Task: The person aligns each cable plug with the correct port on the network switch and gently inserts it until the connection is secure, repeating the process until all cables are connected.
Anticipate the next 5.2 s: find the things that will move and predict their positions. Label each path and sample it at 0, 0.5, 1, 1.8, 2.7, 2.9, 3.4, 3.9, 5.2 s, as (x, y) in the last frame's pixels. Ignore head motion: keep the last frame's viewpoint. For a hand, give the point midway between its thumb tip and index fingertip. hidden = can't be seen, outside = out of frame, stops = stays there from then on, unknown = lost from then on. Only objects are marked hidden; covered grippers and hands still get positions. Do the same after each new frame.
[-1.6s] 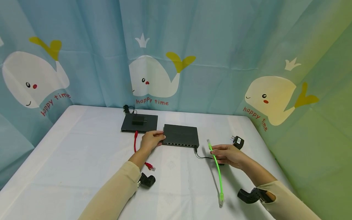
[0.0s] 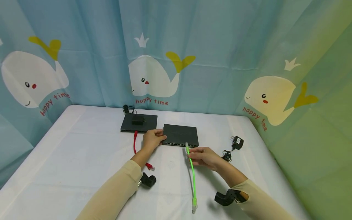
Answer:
green ethernet cable: (194, 177) (186, 178) (182, 178) (181, 177) (180, 177) stops
right hand: (195, 154) (188, 155) (187, 155) (186, 155) (185, 155) (185, 154) (185, 152) stops

